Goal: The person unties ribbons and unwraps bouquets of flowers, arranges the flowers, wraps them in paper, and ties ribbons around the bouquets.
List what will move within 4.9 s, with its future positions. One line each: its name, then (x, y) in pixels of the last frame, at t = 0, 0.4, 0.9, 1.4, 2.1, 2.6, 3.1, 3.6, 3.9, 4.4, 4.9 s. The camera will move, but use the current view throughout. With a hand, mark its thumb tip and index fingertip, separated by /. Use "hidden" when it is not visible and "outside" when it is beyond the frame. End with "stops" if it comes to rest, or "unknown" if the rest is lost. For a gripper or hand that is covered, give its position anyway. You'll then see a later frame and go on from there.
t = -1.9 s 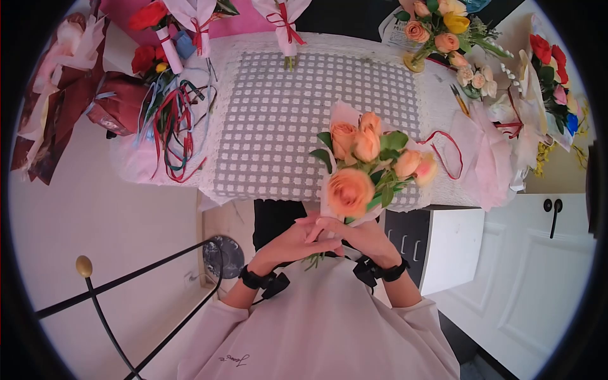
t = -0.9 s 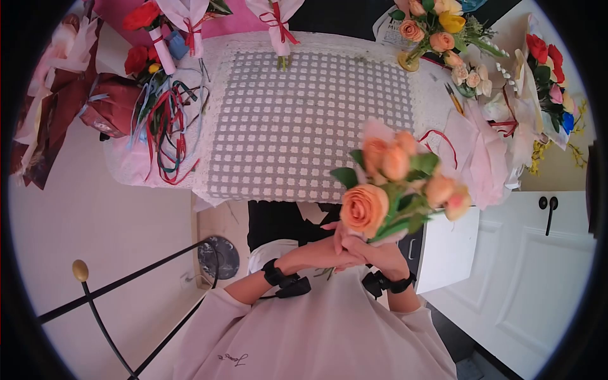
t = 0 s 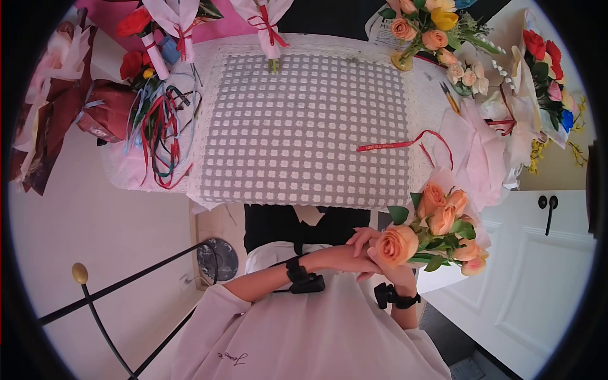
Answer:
peach rose bouquet in pink paper: (423, 239) (475, 250) (469, 253) (465, 248) (474, 221) (448, 180) (400, 144) (356, 133) (339, 140) (351, 144) (334, 149)
red printed ribbon: (425, 132) (425, 132) (452, 171) (367, 187) (380, 190) (391, 192) (310, 165) (286, 164) (278, 180) (284, 176) (283, 191)
left hand: (378, 276)/(368, 276) (387, 199)/(384, 191) (448, 174)/(433, 172) (371, 145)/(353, 148) (467, 242)/(444, 257) (385, 175)/(379, 200) (302, 206)/(304, 174) (308, 217)/(320, 205) (305, 227)/(315, 215) (315, 218)/(317, 215) (315, 219)/(315, 216)
right hand: (366, 257)/(360, 250) (449, 241)/(419, 254) (437, 247)/(415, 258) (438, 241)/(411, 258) (447, 225)/(411, 206) (415, 184)/(403, 219) (353, 157)/(358, 198) (319, 150)/(327, 194) (305, 159)/(319, 211) (300, 172)/(307, 208) (294, 181)/(304, 208)

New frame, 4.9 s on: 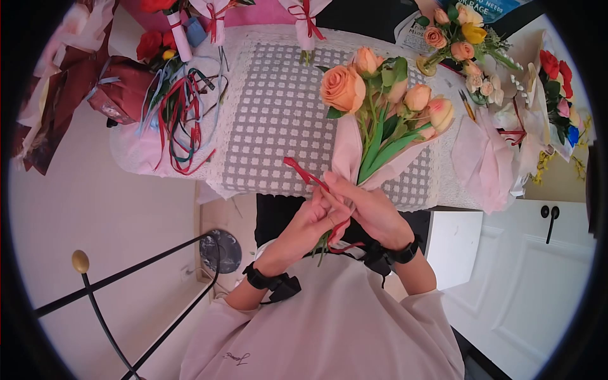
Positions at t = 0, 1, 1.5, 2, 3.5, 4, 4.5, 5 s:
peach rose bouquet in pink paper: (371, 144) (332, 132) (334, 138) (337, 135) (328, 121) (329, 131) (330, 133) (331, 126)
red printed ribbon: (317, 182) (314, 172) (341, 185) (341, 182) (317, 147) (330, 143) stops
left hand: (346, 212)/(346, 210) (335, 182)/(343, 187) (333, 192)/(336, 193) (332, 185)/(334, 190) (324, 180)/(333, 164) (318, 185)/(309, 168) (312, 187)/(311, 178) (322, 178)/(325, 161)
right hand: (331, 172)/(339, 200) (377, 213)/(372, 224) (404, 166)/(394, 182) (392, 191)/(381, 174) (319, 149)/(316, 143) (342, 117)/(337, 111) (328, 132)/(319, 122) (328, 138)/(321, 130)

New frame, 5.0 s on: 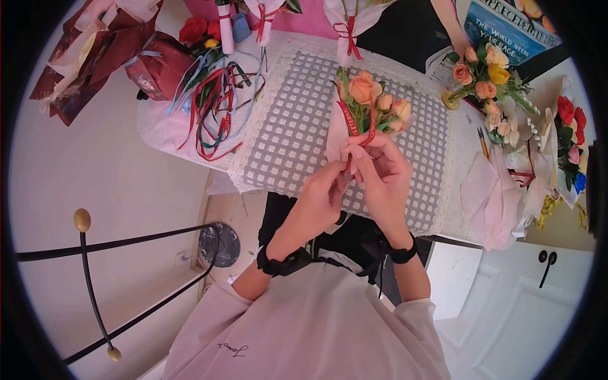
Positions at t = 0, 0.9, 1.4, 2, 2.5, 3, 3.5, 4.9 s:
red printed ribbon: (351, 157) (360, 166) (355, 161) (351, 167) (350, 164) (346, 161) (345, 162) (344, 173)
left hand: (339, 188)/(345, 172) (350, 180)/(352, 177) (345, 169)/(355, 171) (346, 170)/(347, 171) (345, 165)/(342, 169) (344, 164)/(342, 165) (343, 163)/(340, 165) (338, 157)/(333, 164)
right hand: (354, 150)/(349, 142) (375, 145)/(362, 149) (384, 168)/(378, 162) (411, 154)/(398, 154) (365, 180)/(378, 159) (343, 181)/(352, 161) (344, 177)/(347, 164) (375, 190)/(378, 188)

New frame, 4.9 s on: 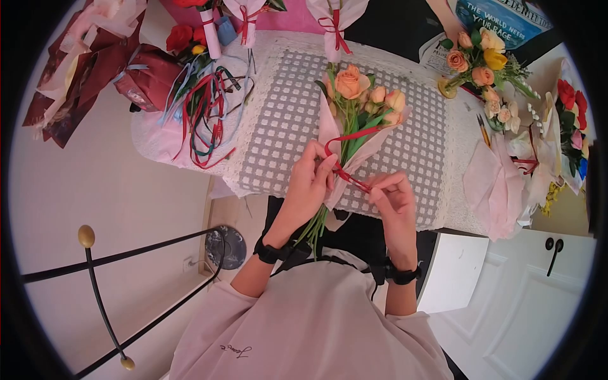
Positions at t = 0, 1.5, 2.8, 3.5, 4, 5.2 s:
left hand: (333, 157)/(327, 164) (330, 156)/(333, 154) (277, 148)/(275, 156) (339, 166)/(325, 172) (337, 168)/(323, 173) (337, 166)/(329, 160)
right hand: (372, 189)/(375, 186) (403, 175)/(397, 173) (401, 162)/(415, 153) (363, 183)/(363, 179) (364, 180)/(361, 174) (364, 181)/(362, 184)

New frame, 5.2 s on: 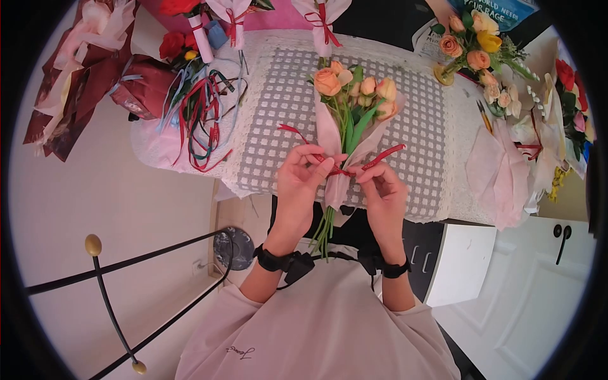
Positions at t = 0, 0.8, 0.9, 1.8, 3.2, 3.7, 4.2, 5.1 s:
red printed ribbon: (342, 172) (342, 172) (343, 171) (340, 171) (347, 169) (345, 165) (347, 164) (371, 163)
left hand: (333, 161)/(323, 156) (326, 156)/(329, 143) (326, 157)/(329, 142) (321, 160)/(322, 152) (352, 170)/(343, 162) (349, 169)/(345, 167) (348, 168)/(349, 160) (345, 165)/(346, 166)
right hand: (362, 175)/(359, 177) (351, 164)/(358, 147) (351, 167)/(355, 149) (356, 171)/(358, 168) (355, 171)/(347, 166) (354, 171)/(353, 166) (356, 172)/(351, 164) (360, 175)/(366, 162)

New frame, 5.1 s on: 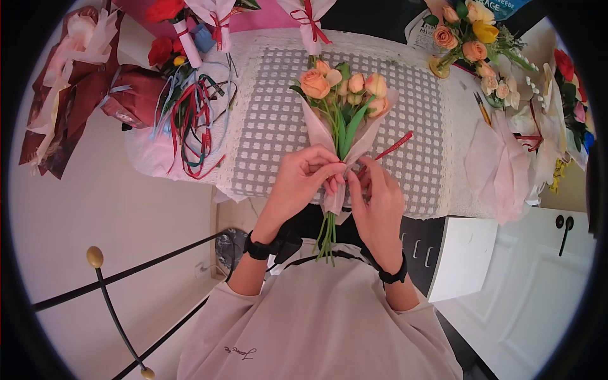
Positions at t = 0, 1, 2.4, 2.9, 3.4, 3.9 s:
red printed ribbon: (366, 163) (346, 171) (381, 157) (377, 159) stops
left hand: (339, 166)/(340, 168) (335, 165)/(336, 166) (345, 180)/(341, 170) (345, 179)/(339, 174) (344, 181)/(339, 177) (340, 172)/(334, 174)
right hand: (355, 176)/(361, 163) (361, 170)/(355, 160) (345, 173)/(344, 171) (348, 179)/(342, 175) (347, 176)/(344, 174) (342, 182)/(342, 175)

